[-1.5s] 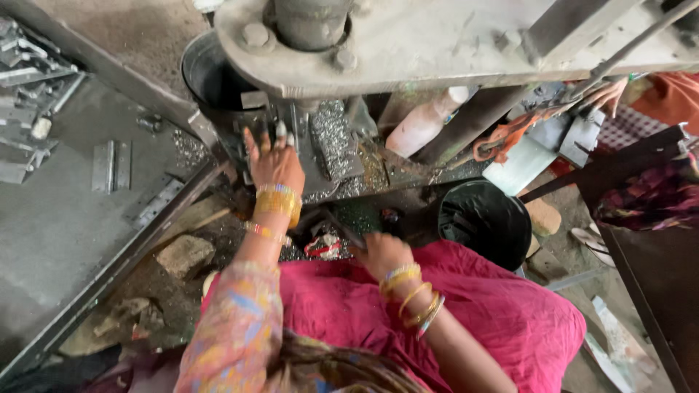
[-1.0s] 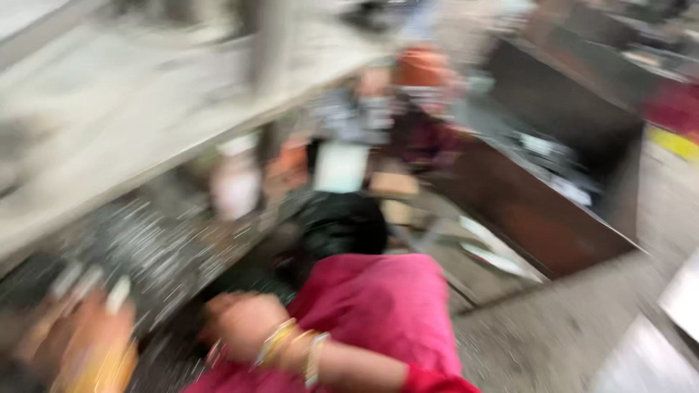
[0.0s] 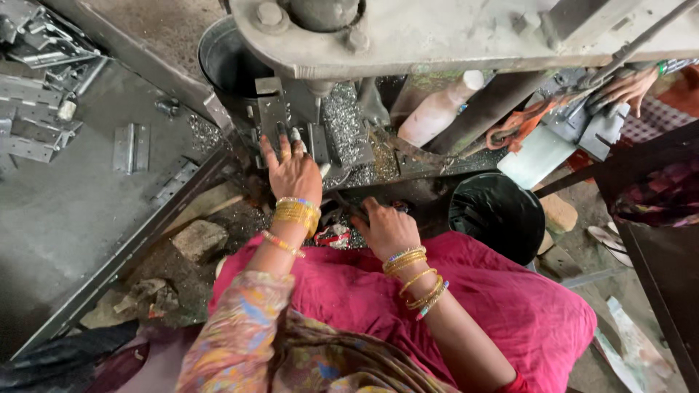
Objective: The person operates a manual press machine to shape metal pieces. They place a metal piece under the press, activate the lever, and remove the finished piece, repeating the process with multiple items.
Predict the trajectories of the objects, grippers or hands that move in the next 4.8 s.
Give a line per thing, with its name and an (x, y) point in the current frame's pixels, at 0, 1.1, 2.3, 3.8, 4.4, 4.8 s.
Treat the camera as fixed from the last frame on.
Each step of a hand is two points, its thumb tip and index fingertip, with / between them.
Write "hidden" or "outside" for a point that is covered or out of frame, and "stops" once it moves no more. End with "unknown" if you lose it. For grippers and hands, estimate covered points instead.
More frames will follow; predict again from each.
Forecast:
bent metal press lever: (349, 207) (353, 223) (327, 199) (352, 217) (339, 208) (329, 201)
steel hinge with holes: (306, 142) (296, 106) (293, 102) hidden hidden hidden
steel hinge with holes: (131, 147) (131, 147) (133, 140) (295, 119) (304, 122) (310, 124)
left hand: (310, 165)/(301, 161) (306, 137)/(297, 125) (148, 159)/(127, 152) (310, 149)/(301, 138) (355, 147)/(355, 139) (406, 233)/(409, 221)
right hand: (356, 221)/(371, 210) (360, 236)/(373, 234) (359, 188)/(376, 187) (362, 234)/(377, 232) (358, 275)/(359, 275) (322, 220)/(338, 217)

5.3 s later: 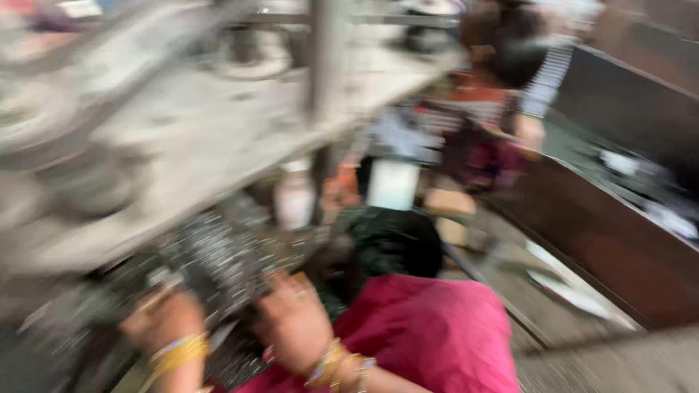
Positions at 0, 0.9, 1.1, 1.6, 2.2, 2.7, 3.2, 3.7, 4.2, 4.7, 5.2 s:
bent metal press lever: (237, 318) (240, 322) (239, 321) (265, 315) (265, 315) (272, 315) (276, 314) (259, 320) (262, 328) (283, 324) (284, 319)
steel hinge with holes: (175, 268) (170, 281) (173, 279) (178, 265) (179, 280) (163, 264) (174, 253) (190, 287) (189, 290) (184, 284) (173, 280)
left hand: (218, 299)/(209, 281) (185, 317)/(176, 296) (189, 310)/(179, 295) (187, 313)/(176, 288) (191, 312)/(183, 289) (181, 281)/(174, 270) (194, 272)/(192, 262) (223, 296)/(200, 289) (215, 288)/(207, 283) (215, 288)/(200, 280) (216, 285)/(200, 285)
right hand: (258, 332)/(256, 302) (249, 332)/(262, 316) (252, 328)/(262, 314) (353, 231)/(357, 210) (302, 317)/(297, 296) (277, 308)/(280, 309) (302, 325)/(313, 311) (279, 322)/(289, 303) (278, 328)/(291, 309) (300, 329)/(313, 314) (304, 329)/(318, 315)

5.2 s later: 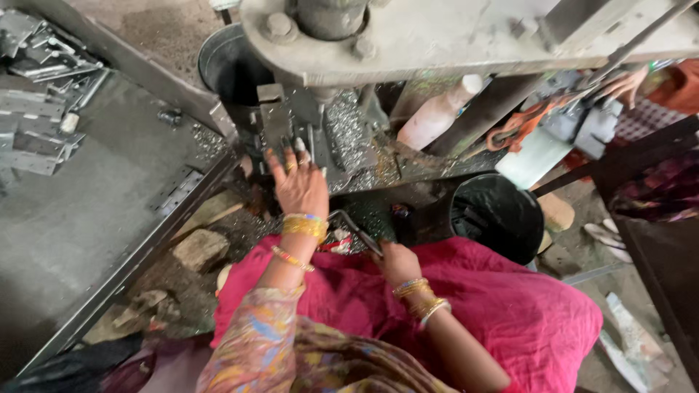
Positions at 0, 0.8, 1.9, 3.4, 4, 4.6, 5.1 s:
bent metal press lever: (359, 231) (360, 237) (344, 217) (356, 220) (356, 230) (356, 227) (352, 216)
steel hinge with holes: (303, 143) (302, 123) (302, 122) hidden hidden hidden hidden
steel hinge with holes: (177, 191) (177, 191) (173, 187) (305, 136) (302, 126) (304, 109) (311, 151)
left hand: (322, 170)/(307, 163) (312, 154)/(306, 146) (183, 195)/(153, 167) (318, 161)/(307, 156) (309, 149)/(302, 141) (309, 144)/(303, 131) (324, 166)/(322, 157)
right hand: (366, 250)/(382, 246) (366, 245)/(382, 245) (364, 208)/(382, 209) (365, 239)/(382, 235) (362, 242)/(376, 237) (361, 249)/(376, 243) (354, 217)/(370, 208)

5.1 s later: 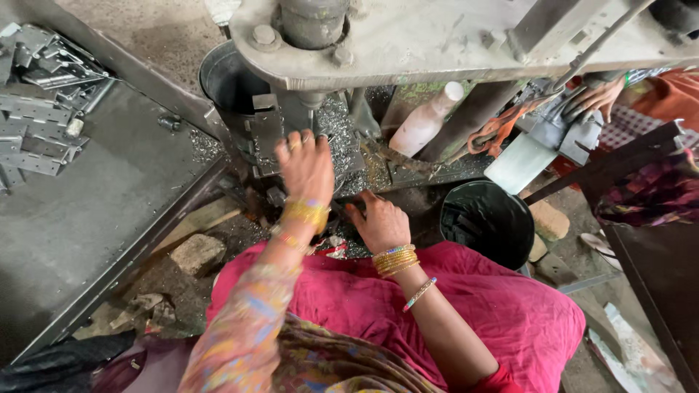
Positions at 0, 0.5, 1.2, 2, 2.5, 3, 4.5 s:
bent metal press lever: (346, 203) (342, 201) (347, 230) (349, 215) (349, 220) (341, 199) (337, 202)
steel hinge with holes: (305, 140) (297, 146) (293, 132) (295, 109) (298, 117) (205, 152) hidden
left hand: (319, 158)/(318, 150) (311, 171)/(299, 172) (306, 160)/(295, 152) (305, 144)/(299, 132) (304, 143)/(300, 133) (204, 168)/(197, 161) (186, 182)/(161, 160)
right hand: (349, 206)/(364, 198) (351, 215)/(367, 207) (355, 244)/(367, 242) (356, 234)/(373, 231) (355, 236)/(371, 233) (363, 188)/(377, 194) (359, 185)/(371, 193)

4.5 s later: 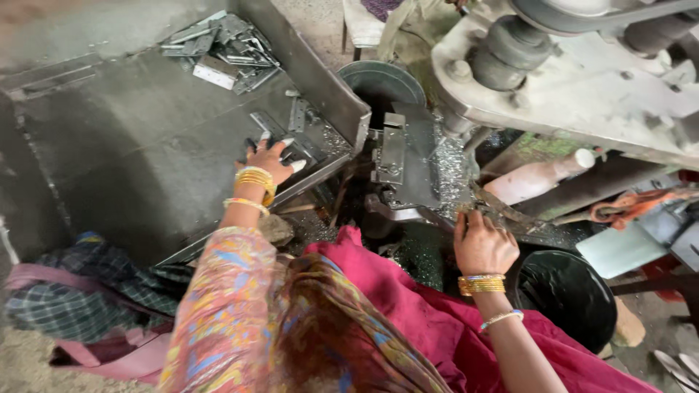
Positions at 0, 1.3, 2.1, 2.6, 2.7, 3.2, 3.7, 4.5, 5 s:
bent metal press lever: (436, 221) (433, 220) (432, 245) (432, 232) (433, 239) (427, 244) (429, 247) (427, 248) (424, 254)
steel hinge with holes: hidden (204, 157) (387, 155) (408, 163) (409, 161) (411, 160) (409, 154) (410, 145) (408, 142)
left hand: (303, 165)/(287, 140) (226, 175)/(202, 157) (377, 178)/(380, 169) (417, 185)/(407, 176) (419, 182)/(407, 170) (414, 186)/(406, 175) (416, 173)/(408, 165) (410, 174)/(403, 163) (411, 170)/(406, 158)
right hand: (463, 212)/(471, 223) (457, 223)/(466, 231) (440, 267)/(453, 262) (438, 253)/(454, 252) (437, 256)/(453, 259) (435, 260)/(448, 264) (431, 259)/(446, 266) (430, 261)/(444, 266) (430, 270)/(439, 274)

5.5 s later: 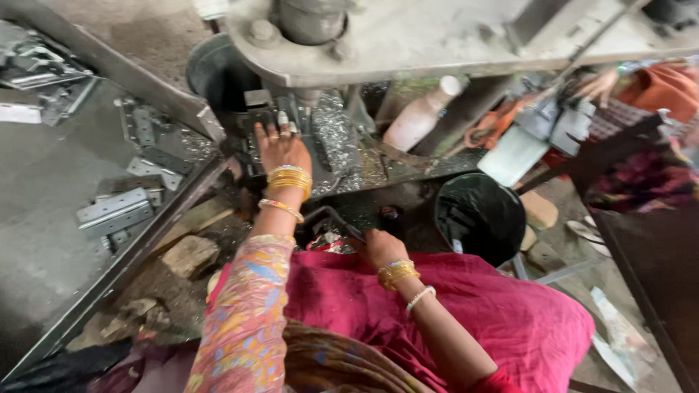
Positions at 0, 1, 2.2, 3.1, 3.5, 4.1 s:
bent metal press lever: (344, 225) (336, 213) (346, 231) (341, 218) stops
steel hinge with holes: (289, 114) (295, 138) (291, 135) (287, 121) stops
left hand: (295, 152)/(293, 138) (312, 159)/(308, 146) (299, 159)/(294, 152) (290, 159)/(286, 145) stops
right hand: (349, 245)/(368, 250) (349, 204)/(361, 202) (352, 241)/(369, 238) stops

